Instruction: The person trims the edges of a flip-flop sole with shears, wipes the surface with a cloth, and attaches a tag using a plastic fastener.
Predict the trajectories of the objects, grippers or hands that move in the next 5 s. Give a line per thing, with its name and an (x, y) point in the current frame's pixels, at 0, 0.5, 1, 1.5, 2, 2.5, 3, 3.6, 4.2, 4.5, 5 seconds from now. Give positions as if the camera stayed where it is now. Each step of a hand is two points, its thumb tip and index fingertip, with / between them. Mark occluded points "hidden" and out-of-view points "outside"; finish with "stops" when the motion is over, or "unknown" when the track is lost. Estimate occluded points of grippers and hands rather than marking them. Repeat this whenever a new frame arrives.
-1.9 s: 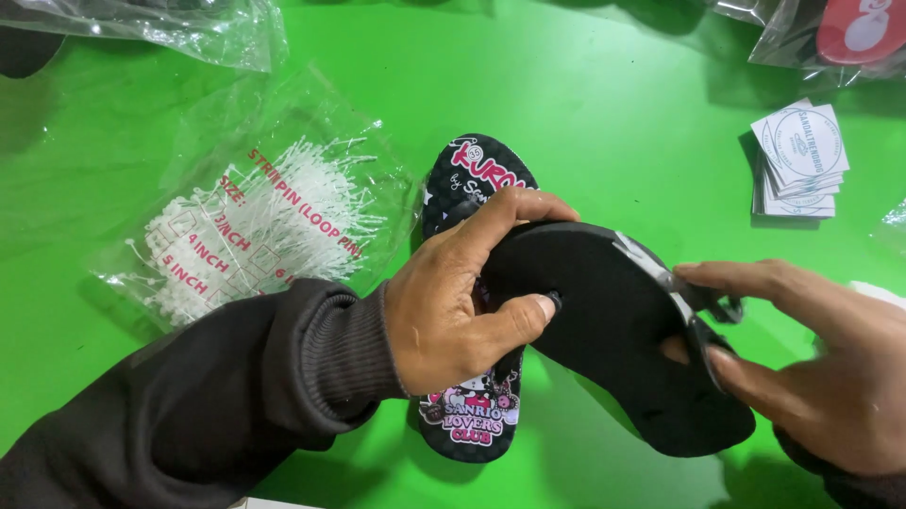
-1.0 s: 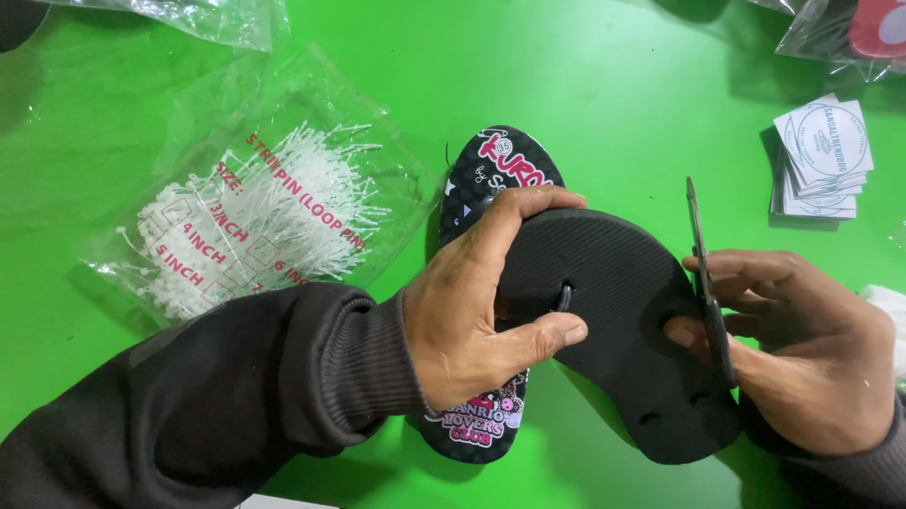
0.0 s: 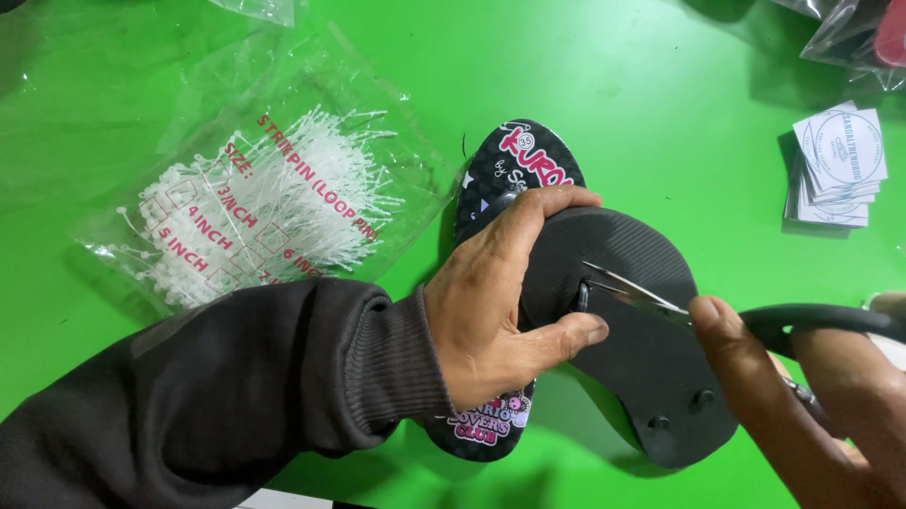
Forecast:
black Kuromi flip-flop: (630, 328) (628, 332) (629, 338) (626, 347) (608, 363) (597, 371) (587, 375) (579, 379) (572, 381) (572, 383) (568, 391)
black-handled scissors: (715, 322) (697, 313) (711, 319) (727, 319) (713, 323) (711, 327) (711, 323) (698, 317) (685, 317) (709, 328) (701, 326)
left hand: (593, 326)/(593, 204) (590, 326)/(597, 208) (592, 328)/(601, 212) (587, 337)/(608, 224) (573, 341)/(609, 239) (565, 344)/(609, 244) (559, 351)/(613, 246) (554, 356)/(620, 268) (555, 356)/(616, 268) (555, 356)/(618, 263) (552, 360)/(618, 275)
right hand: (743, 365)/(706, 309) (712, 343)/(714, 276) (731, 355)/(729, 276) (741, 349)/(708, 293) (799, 323)/(697, 309) (789, 342)/(698, 311) (797, 340)/(698, 307) (770, 314)/(687, 301) (695, 336)/(691, 294) (737, 348)/(698, 305) (774, 342)/(684, 302)

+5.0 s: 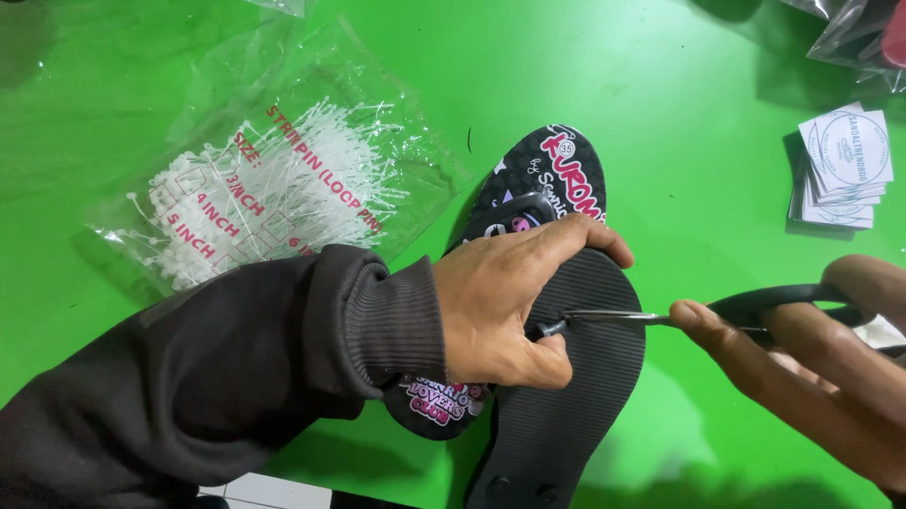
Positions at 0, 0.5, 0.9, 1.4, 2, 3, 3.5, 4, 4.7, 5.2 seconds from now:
black Kuromi flip-flop: (566, 379) (566, 381) (557, 381) (559, 383) (566, 385) (565, 390) (605, 343) (659, 270) (703, 219) (793, 175)
black-handled scissors: (701, 318) (694, 308) (695, 303) (694, 304) (691, 305) (683, 323) (762, 295) (733, 249) (821, 253) (901, 324)
left hand: (551, 348)/(618, 265) (545, 347)/(614, 274) (542, 346)/(611, 278) (545, 350)/(614, 276) (546, 351)/(617, 276) (552, 352)/(618, 273) (590, 266)/(608, 191) (600, 230)/(575, 133) (588, 192)/(576, 95) (535, 124)/(511, 68)
right hand: (773, 335)/(683, 293) (764, 288)/(680, 296) (745, 275)/(681, 292) (767, 310)/(677, 292) (744, 319)/(683, 292) (714, 337)/(667, 291) (746, 350)/(764, 252) (734, 290)/(764, 225) (780, 307)/(833, 212) (870, 288)/(844, 283)

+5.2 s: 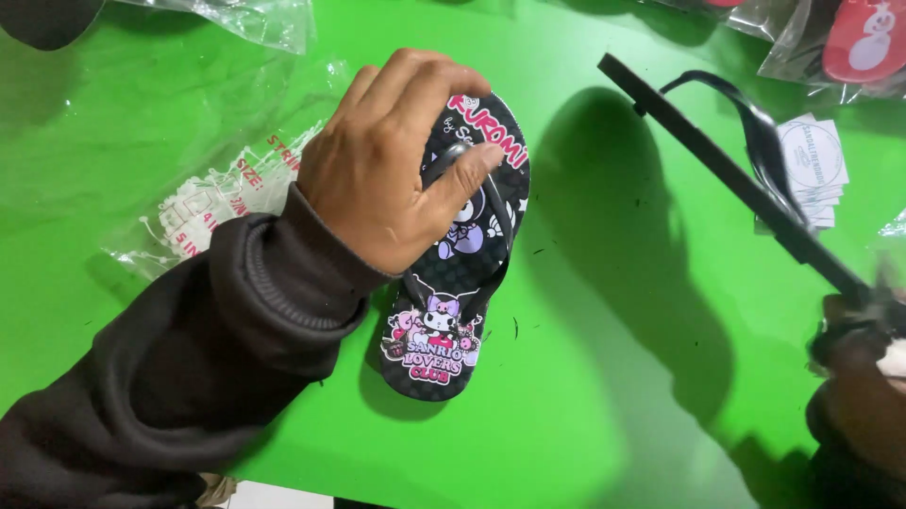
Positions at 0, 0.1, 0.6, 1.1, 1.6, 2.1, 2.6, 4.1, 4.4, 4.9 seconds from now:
black Kuromi flip-flop: (743, 184) (697, 186) (630, 198) (532, 82) stops
black Kuromi flip-flop: (456, 243) (456, 243) (459, 226) (532, 257) (572, 243) (781, 159) (696, 196) (695, 143) (684, 142) (695, 142)
black-handled scissors: (864, 322) (783, 323) (730, 297) (748, 276) (660, 155) outside (827, 361) (775, 323) (783, 322) (784, 331)
left hand: (498, 144)/(477, 96) (491, 179)/(471, 121) (450, 160)/(459, 130) (467, 136)/(469, 137) (479, 142)/(479, 132) (657, 127)/(641, 88) (570, 200)/(591, 136) (604, 100)/(615, 120) stops
right hand: (833, 289)/(810, 285) (778, 322)/(785, 300) (716, 353)/(746, 264) (703, 312)/(729, 254) (634, 194)/(634, 156) (769, 339)/(872, 284) (765, 316)/(812, 301) (754, 319)/(796, 288) (791, 306)/(795, 289) (802, 306)/(794, 296)

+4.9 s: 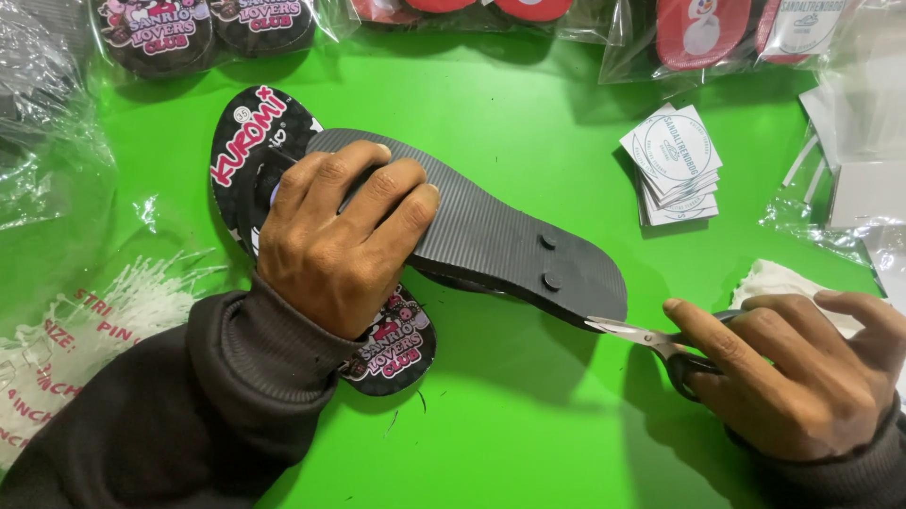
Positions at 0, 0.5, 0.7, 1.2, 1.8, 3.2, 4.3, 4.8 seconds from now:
black Kuromi flip-flop: (467, 233) (463, 233) (482, 249) (483, 282) (462, 277) (457, 286) stops
black-handled scissors: (672, 346) (671, 339) (719, 330) (720, 337) (696, 337) (663, 333) (631, 366) (637, 366)
left hand: (406, 176)/(428, 195) (396, 177)/(423, 193) (421, 202)/(428, 202) (471, 252)/(482, 228) (519, 378)/(458, 265) (499, 362)/(470, 252) (516, 319)/(440, 262) (506, 302)/(441, 253)
right hand: (686, 315)/(672, 310) (663, 314)/(674, 298) (676, 322)/(704, 298) (662, 347)/(687, 303) (648, 361)/(677, 302) (685, 332)/(657, 295) (648, 368)/(613, 309) (653, 371)/(616, 320)

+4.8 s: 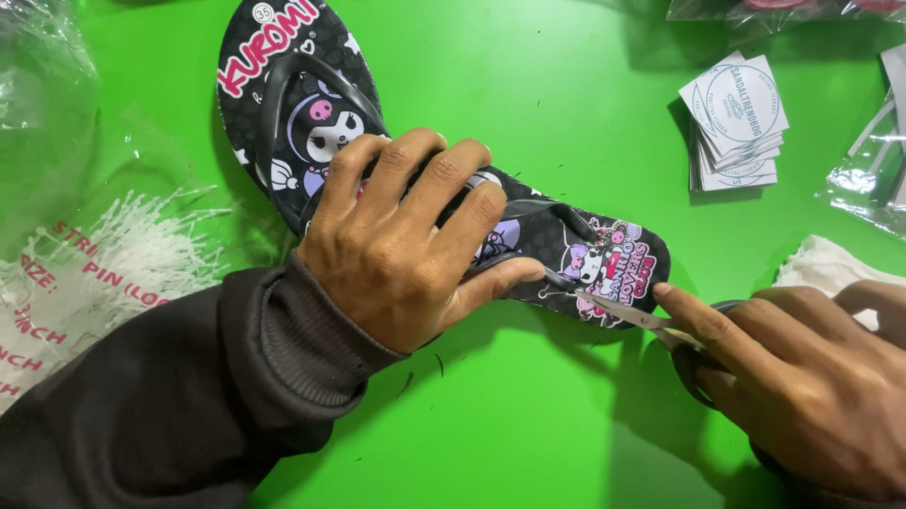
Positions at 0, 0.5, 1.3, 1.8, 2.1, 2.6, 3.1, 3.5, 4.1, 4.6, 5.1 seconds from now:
black Kuromi flip-flop: (488, 238) (495, 242) (582, 236) (553, 199) (539, 210) (546, 213) (605, 174) (591, 175) (606, 168) (590, 134) (513, 233)
black-handled scissors: (677, 336) (643, 319) (816, 283) (779, 250) (781, 232) (775, 224) (816, 192) (814, 201) (811, 233) (797, 285) (751, 314)
left hand: (551, 259)/(480, 198) (533, 270)/(512, 157) (528, 247)/(498, 128) (484, 204)/(438, 94) (487, 202)/(431, 88) (476, 210)/(396, 101) (474, 258)/outside (464, 226)/(376, 69) (371, 175)/(292, 145) (333, 187)/(294, 13) (408, 158)/(380, 57)
right hand: (691, 343)/(660, 287) (633, 308)/(638, 271) (744, 310)/(755, 253) (707, 275)/(722, 236) (708, 250)/(713, 213) (704, 251)/(712, 216) (756, 204)/(746, 204) (762, 205)/(747, 236) (815, 214)/(754, 188) (737, 252)/(787, 230) (702, 313)/(661, 315)

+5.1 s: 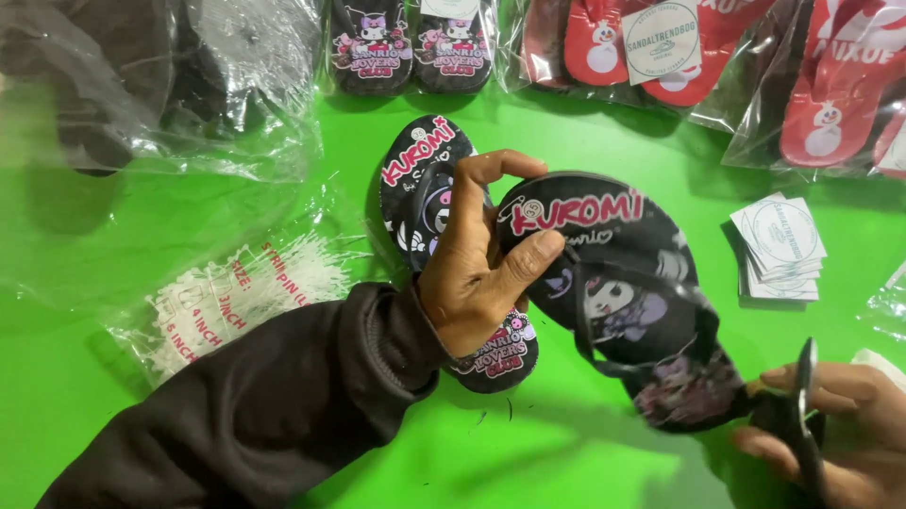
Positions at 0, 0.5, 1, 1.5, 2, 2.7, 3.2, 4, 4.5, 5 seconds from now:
black Kuromi flip-flop: (619, 300) (636, 389) (599, 295) (609, 274) (622, 282) (615, 283) (627, 276) (625, 278) (621, 271) (621, 271)
black-handled scissors: (803, 417) (736, 420) (790, 397) (828, 388) (862, 371) (871, 360) (874, 351) (801, 390) (773, 396) (779, 399)
left hand: (556, 240)/(541, 178) (602, 305)/(603, 246) (541, 207)/(517, 157) (531, 210)/(517, 163) (541, 195)/(524, 151) (540, 192)/(533, 159) (590, 300)/(558, 147) (601, 312)/(559, 207) (604, 301)/(550, 206) (605, 308)/(549, 208)
right hand: (755, 409)/(715, 407) (701, 447)/(718, 385) (737, 433)/(734, 363) (751, 392)/(783, 344) (781, 386)/(803, 333) (799, 385)/(792, 337) (808, 367)/(796, 331) (761, 414)/(804, 359) (758, 393)/(792, 365) (809, 394)/(792, 361)

